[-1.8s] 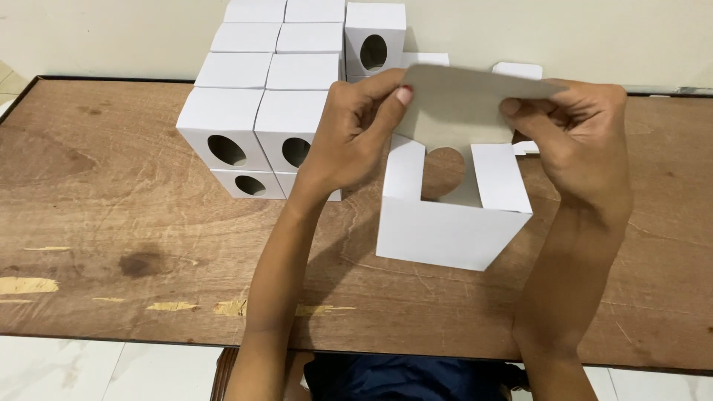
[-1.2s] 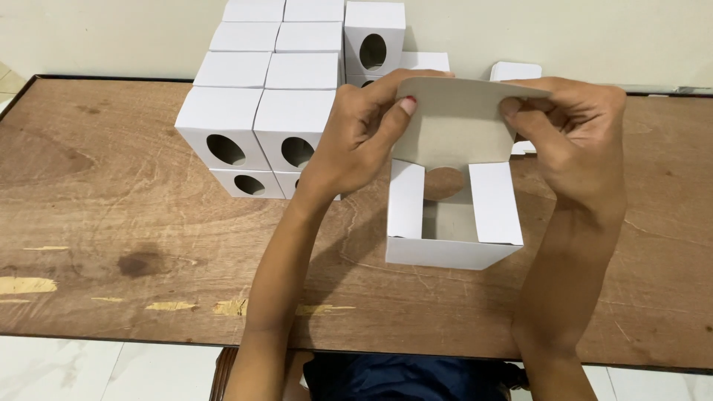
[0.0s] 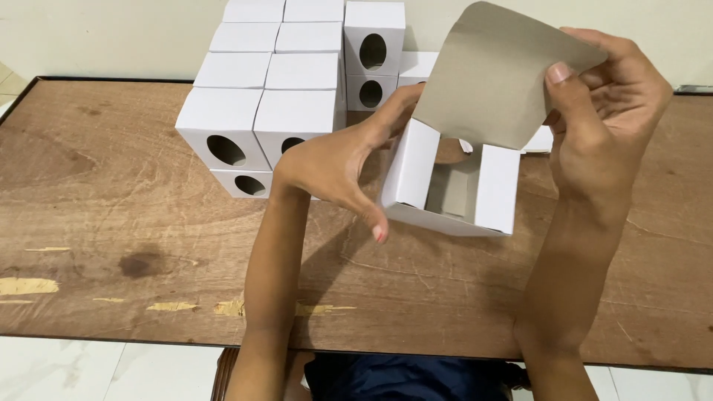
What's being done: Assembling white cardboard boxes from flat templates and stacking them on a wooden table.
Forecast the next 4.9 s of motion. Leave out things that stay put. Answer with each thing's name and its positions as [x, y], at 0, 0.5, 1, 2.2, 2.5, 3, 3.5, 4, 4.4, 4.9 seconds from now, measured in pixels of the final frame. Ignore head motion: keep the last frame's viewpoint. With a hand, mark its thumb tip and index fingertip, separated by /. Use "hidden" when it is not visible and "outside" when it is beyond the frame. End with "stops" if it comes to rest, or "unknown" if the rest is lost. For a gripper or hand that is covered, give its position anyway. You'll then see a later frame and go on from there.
white cardboard box with oval window: [455, 176] [462, 201] [425, 226] [419, 185] [422, 185] [420, 186] [414, 185] [422, 184] [460, 158] [450, 129]
left hand: [381, 237]/[437, 84] [429, 170]/[448, 74] [424, 106]/[454, 107] [443, 101]/[446, 116] [445, 104]/[435, 126] [445, 103]/[449, 100] [436, 98]/[443, 113] [412, 78]/[432, 105] [408, 228]/[433, 67] [435, 168]/[440, 54]
right hand: [553, 65]/[561, 41] [530, 79]/[560, 36] [485, 119]/[477, 116] [451, 105]/[458, 114] [447, 108]/[452, 117] [458, 107]/[467, 117] [465, 102]/[473, 115] [501, 94]/[484, 114] [631, 43]/[570, 91] [529, 79]/[565, 54]

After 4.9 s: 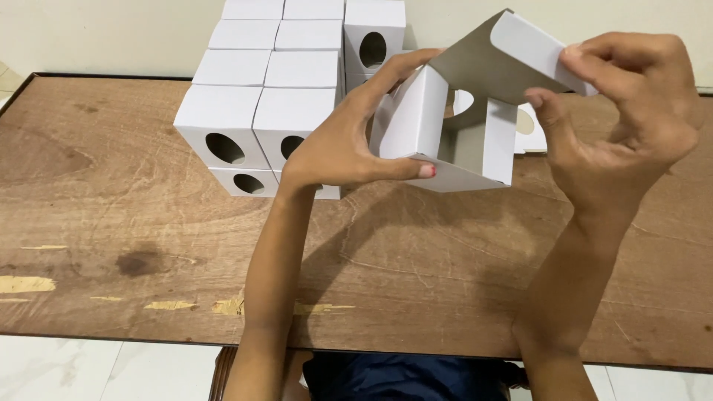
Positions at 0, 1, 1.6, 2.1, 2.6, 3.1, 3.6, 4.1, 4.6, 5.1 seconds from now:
white cardboard box with oval window: [451, 128] [430, 119] [439, 116] [446, 97] [437, 91] [439, 95] [451, 66] [456, 62] [464, 48] [445, 58]
left hand: [436, 167]/[442, 52] [427, 139]/[415, 18] [440, 142]/[422, 18] [466, 155]/[420, 17] [416, 105]/outside [356, 73]/[384, 2] [462, 123]/[372, 6] [406, 64]/[409, 36] [426, 90]/[411, 48] [414, 110]/[407, 77]
right hand: [531, 78]/[567, 53] [479, 134]/[505, 117] [477, 139]/[490, 134] [465, 126]/[463, 117] [485, 112]/[500, 86] [486, 155]/outside [478, 95]/[534, 16] [487, 77]/[517, 12] [481, 63]/[514, 15] [451, 81]/[475, 58]

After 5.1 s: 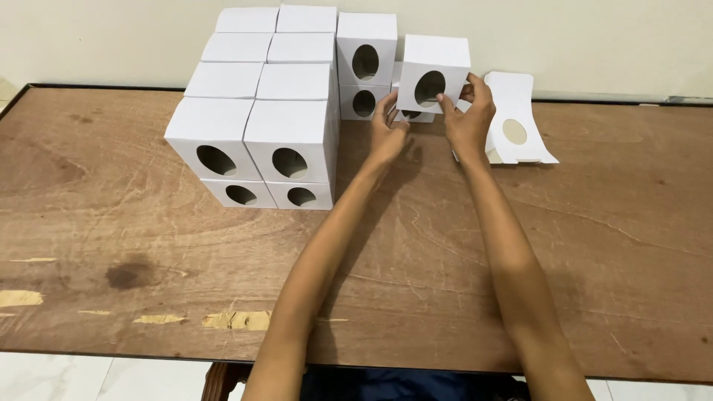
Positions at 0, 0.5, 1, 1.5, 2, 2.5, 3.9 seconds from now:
white cardboard box with oval window: [433, 74] [425, 58] [424, 54] [425, 52] stops
left hand: [405, 123]/[398, 91] [404, 117]/[385, 86] [413, 125]/[395, 90] [410, 119]/[395, 84] [408, 117]/[393, 83] [408, 117]/[392, 83] [425, 108]/[436, 101]
right hand: [440, 96]/[463, 73] [437, 84]/[451, 59] [436, 77]/[445, 65] [439, 74]/[447, 64] [440, 74]/[446, 64] [437, 77]/[446, 64] [433, 102]/[433, 100]

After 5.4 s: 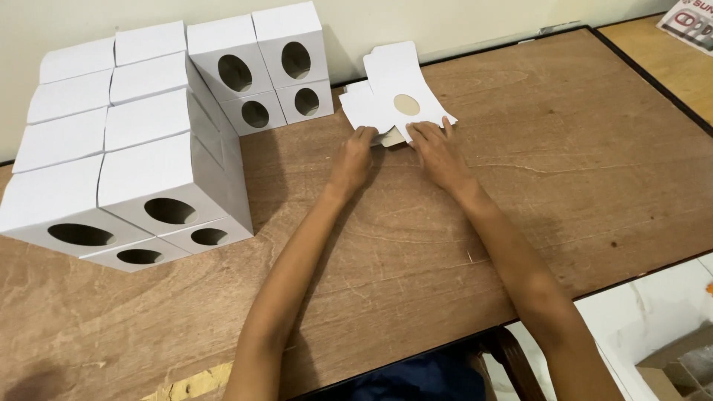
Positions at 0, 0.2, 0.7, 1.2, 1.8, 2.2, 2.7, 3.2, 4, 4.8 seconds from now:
white cardboard box template with oval window: [396, 98] [399, 100] [399, 102] [367, 68] [296, 69] [291, 67] [300, 98] [297, 83] [293, 100] [303, 111]
left hand: [361, 146]/[374, 137] [370, 136]/[375, 130] [357, 111]/[356, 114] [324, 84]/[340, 76] [276, 129]/[259, 107] [271, 143]/[269, 62] [272, 181]/[203, 44] [248, 135]/[238, 93] [140, 91]/[186, 118] [146, 89]/[187, 118]
right hand: [414, 144]/[408, 126] [429, 139]/[409, 131] [422, 124]/[414, 124] [376, 117]/[380, 91] [266, 150]/[279, 55] [264, 148]/[282, 41] [305, 219]/[273, 93] [305, 134]/[326, 56] [292, 81]/[310, 43] [367, 23]/[389, 75]

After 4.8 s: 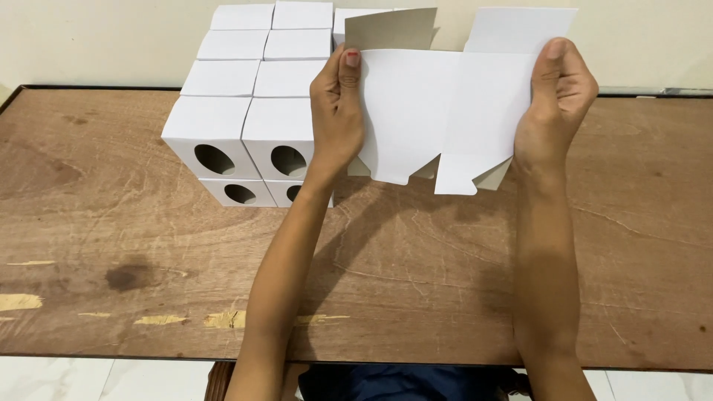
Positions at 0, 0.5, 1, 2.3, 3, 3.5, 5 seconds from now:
white cardboard box template with oval window: [448, 106] [443, 89] [457, 65] [458, 40] [441, 49] [436, 55] [504, 42]
left hand: [350, 52]/[359, 86] [338, 52]/[342, 96] [352, 61]/[353, 102] [352, 44]/[348, 87] [442, 100]/[319, 10] [416, 87]/[360, 28] [416, 98]/[428, 25]
right hand: [557, 40]/[549, 93] [539, 48]/[536, 99] [569, 43]/[558, 101] [558, 36]/[561, 93] [520, 56]/[530, 110] [502, 113]/[464, 53] [540, 51]/[557, 35]

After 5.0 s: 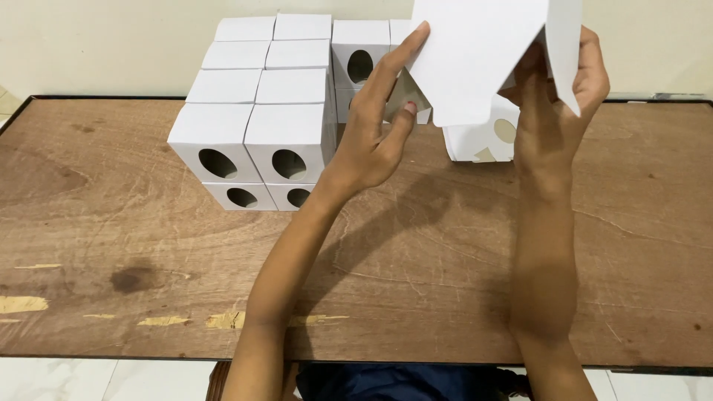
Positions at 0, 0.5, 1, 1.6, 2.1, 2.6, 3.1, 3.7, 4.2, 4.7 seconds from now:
white cardboard box template with oval window: [490, 50] [476, 62] [414, 58] [444, 73] [439, 101] [438, 109] stops
left hand: [410, 103]/[420, 36] [417, 93]/[365, 40] [371, 90]/[330, 49] [416, 78]/[363, 42] [430, 94]/[429, 91] stops
right hand: [524, 57]/[539, 43] [486, 89]/[480, 62] [422, 109]/[467, 126] [436, 79]/[438, 89] [444, 90]/[447, 91] [442, 89]/[445, 88] [454, 84]/[447, 89] [452, 88]/[451, 85] [456, 84]/[457, 88] [457, 84]/[458, 89]

